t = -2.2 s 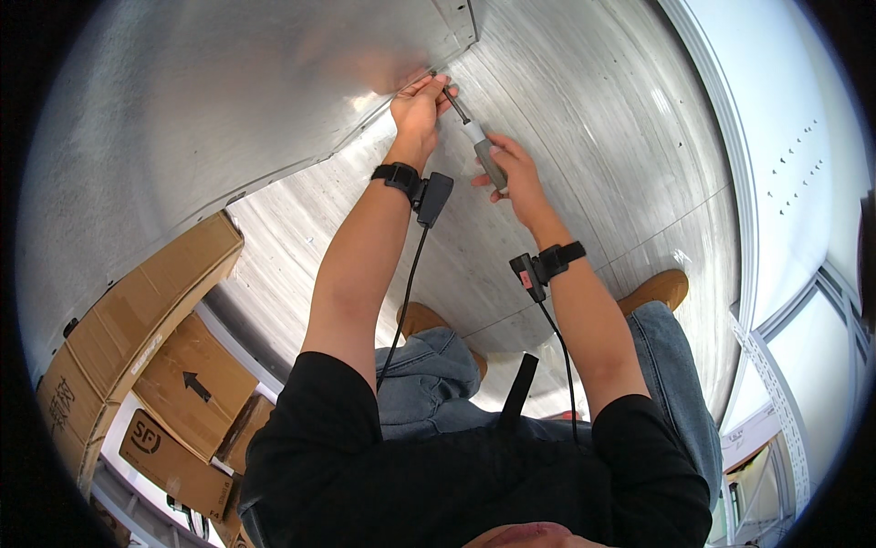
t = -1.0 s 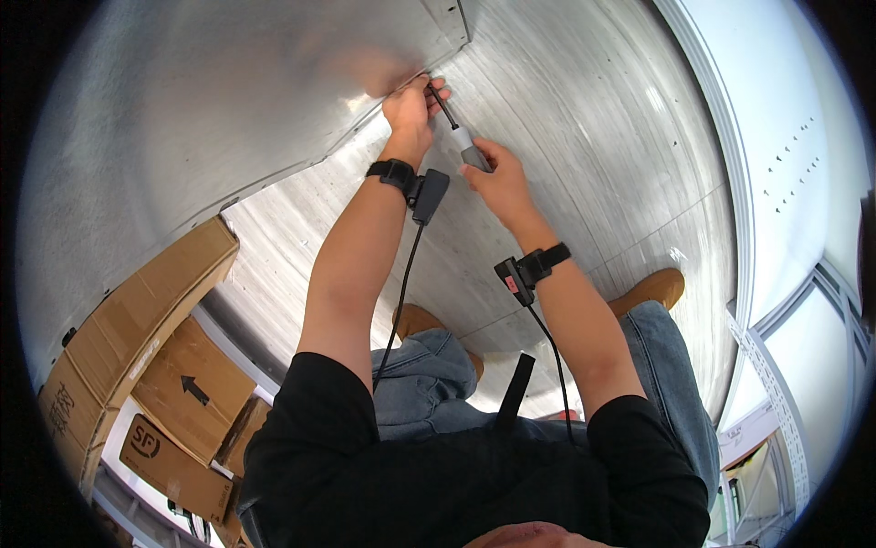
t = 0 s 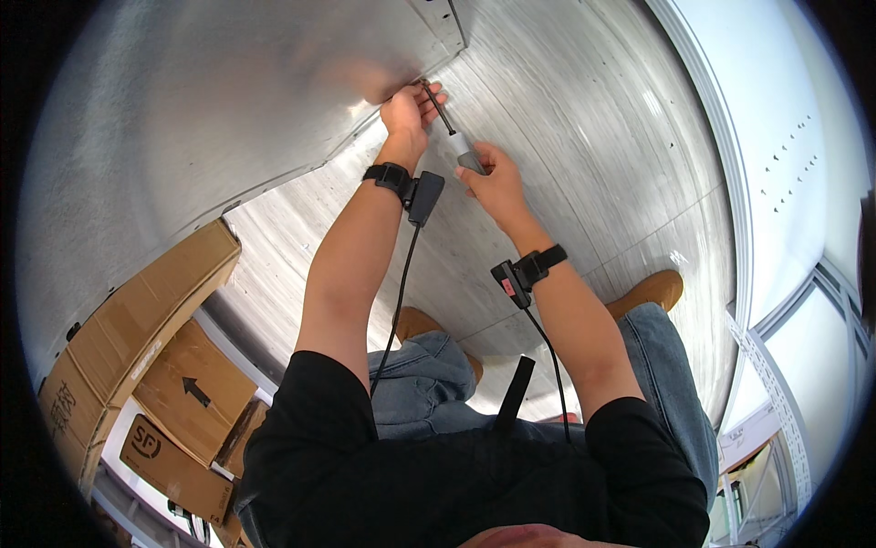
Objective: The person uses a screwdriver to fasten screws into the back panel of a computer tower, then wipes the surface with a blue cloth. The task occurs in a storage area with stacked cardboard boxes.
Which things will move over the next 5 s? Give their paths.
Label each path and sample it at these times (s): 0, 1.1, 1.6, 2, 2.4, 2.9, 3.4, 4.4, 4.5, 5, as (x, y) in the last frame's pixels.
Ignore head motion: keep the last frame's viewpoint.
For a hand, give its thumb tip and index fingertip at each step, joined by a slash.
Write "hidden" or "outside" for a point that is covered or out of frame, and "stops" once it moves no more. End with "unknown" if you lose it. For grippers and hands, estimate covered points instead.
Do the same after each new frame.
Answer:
gray-handled screwdriver: (458, 142) (468, 140) (376, 95) hidden hidden hidden hidden hidden hidden hidden
vented silver metal panel: (239, 99) (239, 99) (239, 99) (239, 99) (186, 18) (178, 22) (181, 49) outside outside outside
left hand: (416, 86)/(426, 82) (406, 92)/(412, 97) (302, 107)/(310, 107) (248, 114)/(258, 111) (259, 111)/(274, 106) (261, 110)/(276, 103) (272, 115)/(283, 111) (343, 156)/(365, 153) (382, 143)/(403, 144) (620, 146)/(630, 156)
right hand: (460, 168)/(474, 147) (462, 174)/(469, 158) (314, 143)/(346, 136) unknown

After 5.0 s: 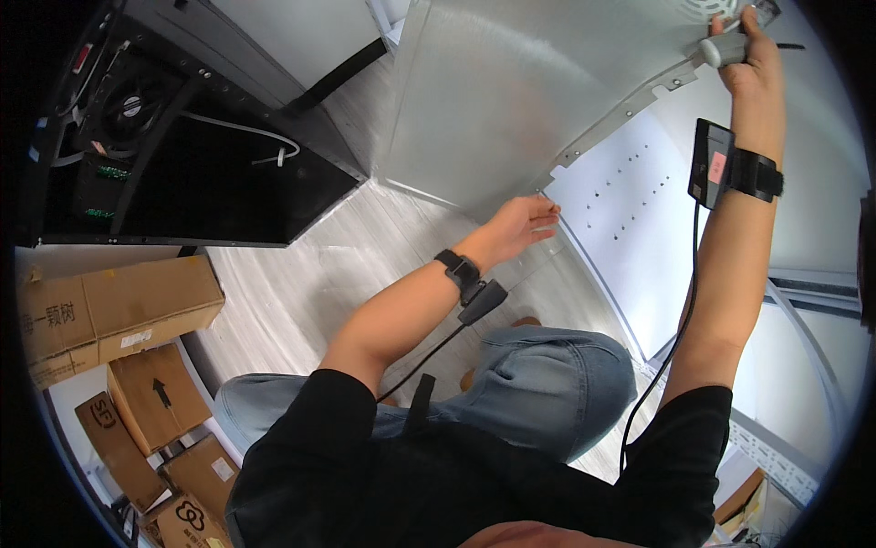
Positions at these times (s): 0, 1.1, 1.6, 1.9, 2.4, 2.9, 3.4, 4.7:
gray-handled screwdriver: (736, 48) (726, 143) (656, 163) (635, 163) (617, 168) (620, 196) (629, 232) (606, 242)
vented silver metal panel: (527, 82) (588, 39) (585, 63) (571, 68) (562, 63) (564, 81) stops
left hand: (545, 201)/(550, 206) (503, 61)/(505, 63) (485, 41)/(488, 45) (479, 42)/(481, 44) (496, 67)/(500, 73) (571, 171)/(572, 172) (611, 216)/(611, 214) (577, 222)/(583, 212)
right hand: (749, 9)/(738, 3) (731, 105)/(725, 102) (653, 131)/(667, 129) (634, 135)/(647, 135) (616, 143)/(621, 149) (618, 173)/(619, 179) (622, 216)/(618, 219) (597, 238)/(600, 250)

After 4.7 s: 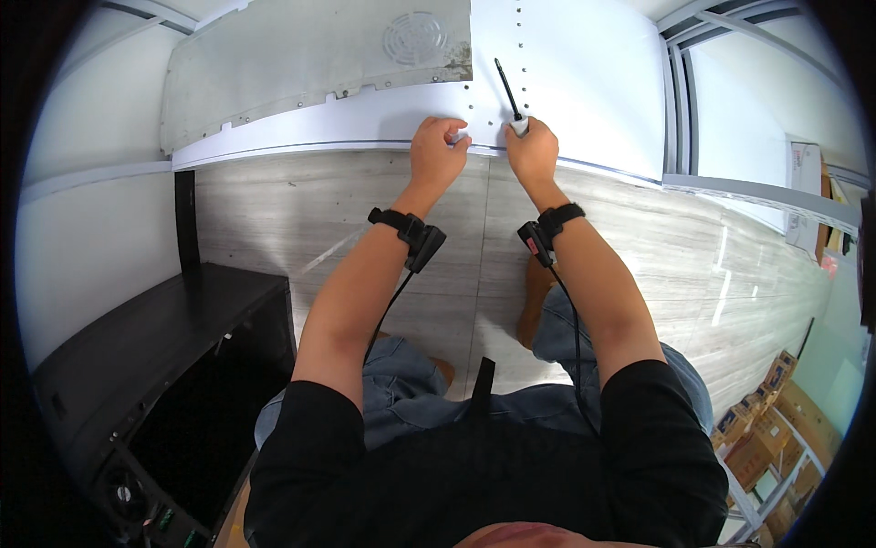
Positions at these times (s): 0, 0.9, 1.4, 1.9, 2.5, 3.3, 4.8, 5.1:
gray-handled screwdriver: (519, 123) (480, 85) (199, 282) hidden hidden hidden hidden hidden
left hand: (468, 142)/(463, 126) (420, 122)/(410, 133) (138, 283)/(170, 306) unknown
right hand: (506, 129)/(521, 137) (463, 98)/(463, 76) (197, 308)/(189, 244) unknown

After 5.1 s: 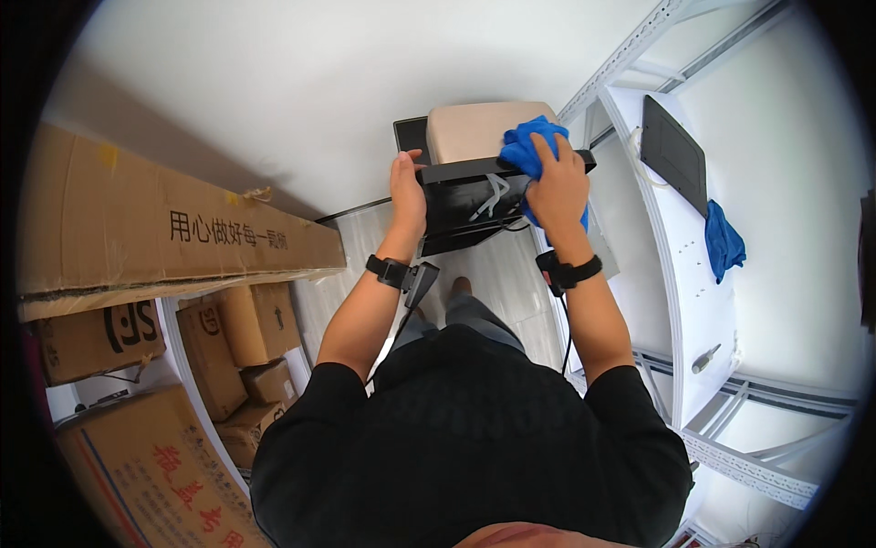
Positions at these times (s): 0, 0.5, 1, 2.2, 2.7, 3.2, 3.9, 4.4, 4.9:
blue cloth: (537, 153) (454, 166) (568, 160) (563, 138) (489, 132) (548, 145) (533, 161) (584, 158) (495, 168)
left hand: (404, 153)/(422, 151) (400, 160)/(412, 147) (418, 162)/(417, 152) (410, 174)/(411, 155) (405, 173)/(403, 155) (410, 178)/(416, 156) (431, 177)/(441, 151) (436, 173)/(448, 153) (431, 169)/(443, 151)
right hand: (543, 176)/(536, 138) (457, 195)/(436, 164) (584, 182)/(575, 149) (566, 156)/(553, 131) (507, 151)/(486, 125) (558, 169)/(546, 143) (548, 192)/(535, 160) (585, 179)/(583, 148) (513, 198)/(501, 163)

